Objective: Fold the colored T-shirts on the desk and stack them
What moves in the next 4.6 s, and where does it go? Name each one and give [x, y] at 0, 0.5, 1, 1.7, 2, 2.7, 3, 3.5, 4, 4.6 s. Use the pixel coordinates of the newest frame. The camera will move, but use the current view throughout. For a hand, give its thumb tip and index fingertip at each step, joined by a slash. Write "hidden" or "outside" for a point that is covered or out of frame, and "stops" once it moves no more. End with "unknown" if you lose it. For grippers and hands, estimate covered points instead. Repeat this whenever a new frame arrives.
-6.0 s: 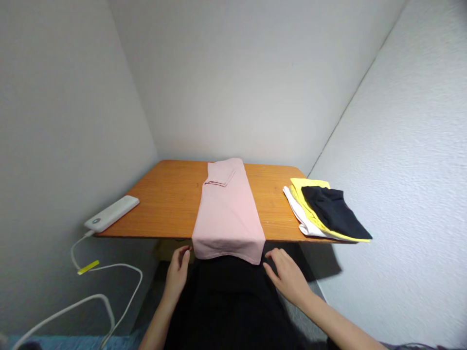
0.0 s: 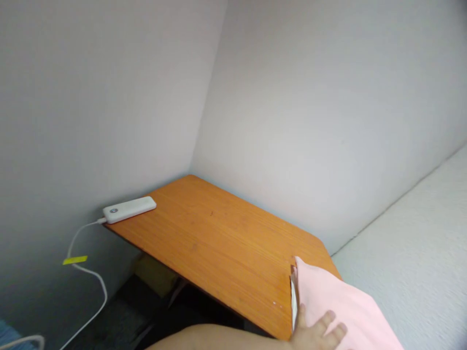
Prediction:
pink T-shirt: [343, 311] [283, 220] [245, 163] [185, 192] stops
black T-shirt with white logo: hidden hidden [257, 175] [186, 171] [186, 171] [214, 251] [221, 261] [226, 264] [229, 260] [231, 268]
plain black T-shirt: hidden hidden [248, 173] [181, 188] stops
yellow T-shirt: hidden hidden [236, 182] [182, 186] stops
white T-shirt: [294, 301] [256, 238] [227, 190] [194, 176] stops

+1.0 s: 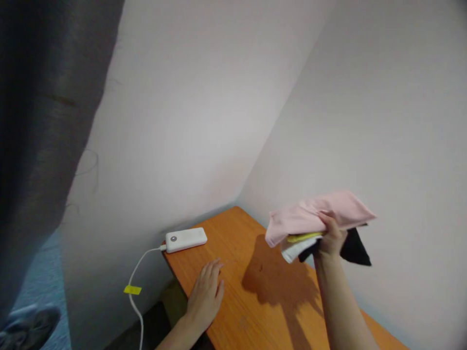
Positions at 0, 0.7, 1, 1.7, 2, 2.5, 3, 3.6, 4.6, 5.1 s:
pink T-shirt: [317, 214] [232, 225] stops
black T-shirt with white logo: [353, 247] [238, 204] [238, 204] [272, 340] outside outside outside outside outside outside
plain black T-shirt: [325, 231] [229, 221] stops
yellow T-shirt: [303, 237] [231, 218] stops
white T-shirt: [296, 250] [250, 214] stops
left hand: [221, 280]/[225, 266] [219, 287]/[222, 274] [219, 286]/[223, 274] [230, 280]/[231, 287] [249, 307]/[250, 304] outside outside [333, 341]/[325, 337] [294, 325]/[304, 322] unknown
right hand: [306, 204]/[307, 205] [236, 212]/[234, 214] [236, 216]/[236, 216] outside outside outside outside outside outside unknown

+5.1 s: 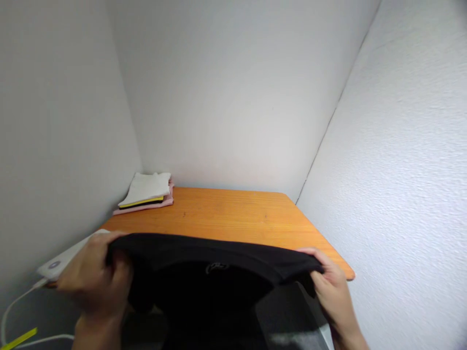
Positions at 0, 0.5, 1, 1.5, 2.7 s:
black T-shirt with white logo: [212, 287] [241, 256] [234, 250] [232, 246] [233, 245]
right hand: [306, 268]/[298, 257] [310, 193]/[312, 188] [256, 215]/[258, 210] [251, 209]/[253, 202] [234, 220]/[238, 210]

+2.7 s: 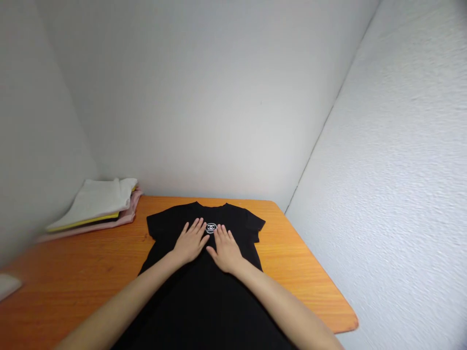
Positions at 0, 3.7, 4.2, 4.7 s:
black T-shirt with white logo: [208, 277] [164, 274] [179, 275] [177, 290]
left hand: [207, 237]/[206, 225] [132, 320]/[120, 345] unknown

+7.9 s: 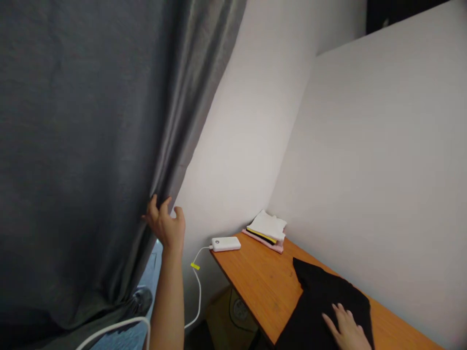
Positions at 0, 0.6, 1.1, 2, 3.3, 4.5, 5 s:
black T-shirt with white logo: [325, 311] [325, 311] [321, 317] [332, 327] [325, 337] outside outside
left hand: [177, 207]/[172, 197] [298, 251]/[297, 245] [303, 260]/[297, 256] [334, 275]/[329, 272] [332, 318]/[336, 305] [267, 342]/outside unknown
right hand: [329, 325]/[327, 315] [325, 290]/[333, 286] [312, 280]/[323, 278] [296, 287]/[309, 281] [319, 274]/[321, 269] outside outside

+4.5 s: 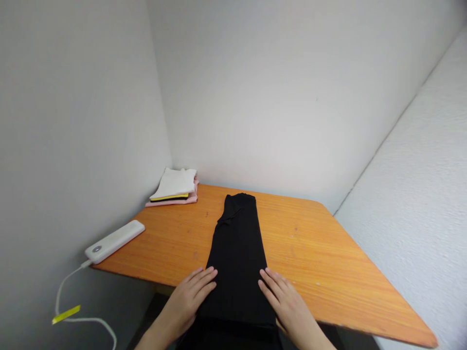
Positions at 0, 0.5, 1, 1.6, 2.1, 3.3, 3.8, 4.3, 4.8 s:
black T-shirt with white logo: [237, 258] [243, 270] [244, 240] [263, 242] [358, 275] hidden hidden [353, 253] [353, 253]
white T-shirt: [175, 183] [175, 183] [175, 183] [175, 183] [175, 183] [175, 183] [171, 179] [217, 236] [224, 250]
right hand: [286, 314]/[257, 284] [291, 310]/[283, 312] [268, 227]/[272, 223] [281, 249]/[285, 245] [387, 287]/[397, 295] unknown

